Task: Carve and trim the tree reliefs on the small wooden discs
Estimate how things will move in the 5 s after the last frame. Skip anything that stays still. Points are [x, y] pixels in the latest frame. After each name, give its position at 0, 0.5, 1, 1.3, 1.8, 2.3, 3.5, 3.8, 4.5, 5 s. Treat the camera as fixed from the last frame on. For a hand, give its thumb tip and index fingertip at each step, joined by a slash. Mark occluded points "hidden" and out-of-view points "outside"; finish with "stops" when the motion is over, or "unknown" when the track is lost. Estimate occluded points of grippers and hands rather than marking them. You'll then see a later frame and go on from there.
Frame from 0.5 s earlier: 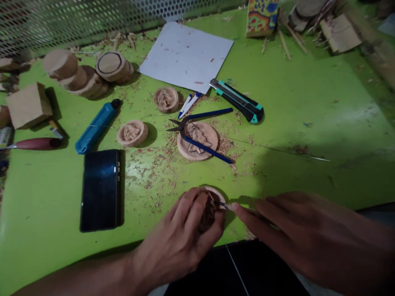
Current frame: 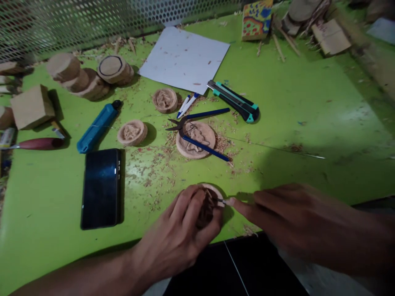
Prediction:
left hand: [195, 226]/[220, 208] [196, 226]/[220, 207] [201, 226]/[220, 208] [199, 226]/[220, 208] [197, 225]/[220, 208] [193, 226]/[221, 211] [199, 223]/[220, 216] [192, 222]/[220, 225] [198, 221]/[215, 216] [198, 221]/[216, 216]
right hand: [272, 215]/[233, 204] [277, 214]/[234, 204] [268, 213]/[234, 205] [266, 220]/[232, 206] [275, 217]/[237, 205] [267, 211]/[235, 202] [271, 225]/[233, 208] [274, 226]/[238, 211] [271, 223]/[242, 215] [260, 213]/[238, 210]

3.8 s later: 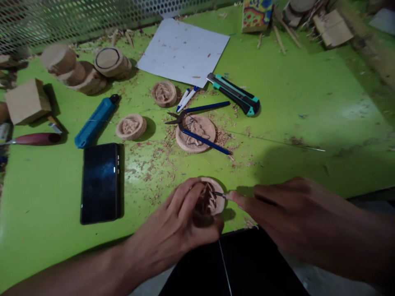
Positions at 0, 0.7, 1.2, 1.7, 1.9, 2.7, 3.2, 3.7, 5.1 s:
left hand: [192, 216]/[221, 217] [198, 215]/[216, 209] [199, 215]/[217, 209] [198, 215]/[219, 210] [198, 215]/[217, 209] [197, 214]/[217, 210] [201, 215]/[219, 211] [198, 232]/[216, 220] [197, 218]/[217, 208]
right hand: [274, 217]/[238, 204] [271, 215]/[243, 208] [261, 205]/[238, 203] [260, 208]/[239, 205] [261, 209]/[240, 206] [257, 209]/[238, 203] [270, 209]/[234, 199] [271, 217]/[234, 201] [277, 217]/[234, 201]

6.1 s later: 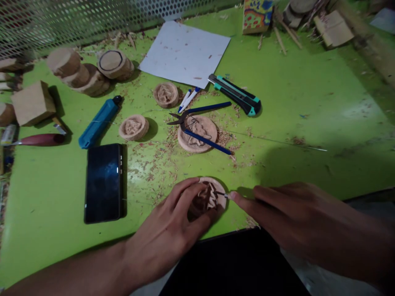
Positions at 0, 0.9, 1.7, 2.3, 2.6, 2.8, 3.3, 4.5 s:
left hand: [201, 216]/[218, 207] [196, 218]/[226, 202] [196, 214]/[225, 205] [199, 214]/[224, 206] [202, 214]/[223, 204] [202, 215]/[224, 204] [204, 214]/[222, 202] [209, 207]/[217, 187]
right hand: [277, 217]/[237, 201] [274, 213]/[236, 200] [283, 210]/[239, 196] [275, 212]/[240, 203] [273, 208]/[237, 200] [274, 208]/[237, 198] [268, 206]/[234, 196] [268, 208]/[233, 197]

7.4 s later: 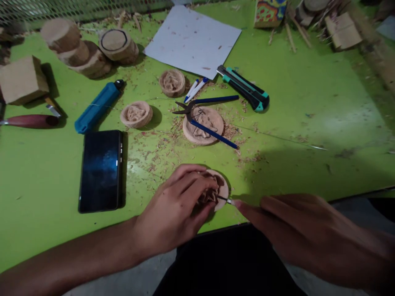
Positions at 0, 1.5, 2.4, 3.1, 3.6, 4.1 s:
small carving chisel: [230, 201] [230, 201] [232, 201] [230, 201] [234, 194] [235, 192]
right hand: [270, 219]/[240, 208] [280, 228]/[240, 213] [290, 222]/[250, 212] [277, 220]/[239, 207] [265, 203]/[244, 197] [266, 199]/[244, 196]

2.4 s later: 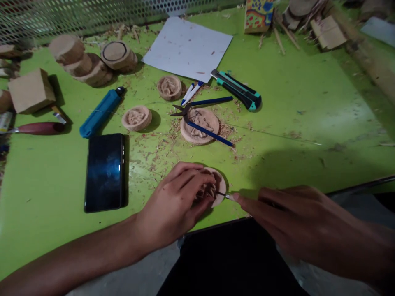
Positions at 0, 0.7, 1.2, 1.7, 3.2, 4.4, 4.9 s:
small carving chisel: [230, 197] [228, 196] [231, 189] [232, 186] [232, 189] [227, 200] [226, 200]
left hand: [212, 193]/[217, 185] [212, 193]/[218, 183] [212, 193]/[217, 182] [212, 195]/[218, 182] [213, 197]/[221, 182] [210, 207]/[223, 190] [206, 212]/[209, 206]
right hand: [284, 213]/[246, 206] [273, 213]/[236, 202] [260, 196]/[240, 192] [260, 192]/[240, 190] [259, 193]/[241, 195] [255, 202]/[242, 210] [254, 207]/[241, 214]

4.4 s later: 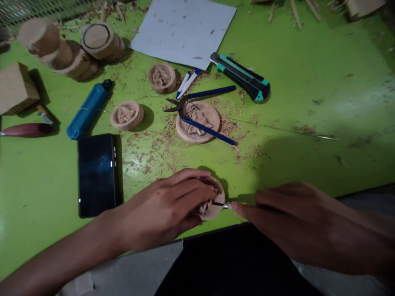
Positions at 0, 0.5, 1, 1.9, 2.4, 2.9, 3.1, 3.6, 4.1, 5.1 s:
small carving chisel: [228, 206] [227, 205] [231, 202] [230, 209] [231, 205] [232, 201] [232, 201] [235, 200] [233, 201] [233, 203]
left hand: [208, 215]/[223, 197] [204, 218]/[208, 212] [196, 214]/[209, 215] [196, 214]/[211, 214] [198, 215]/[211, 215] [202, 214]/[219, 208] [201, 212]/[215, 209] [201, 211]/[216, 207] [202, 212]/[215, 207] [204, 213]/[217, 205]
right hand: [260, 212]/[245, 217] [258, 215]/[244, 220] [269, 211]/[244, 212] [264, 225]/[237, 218] unknown

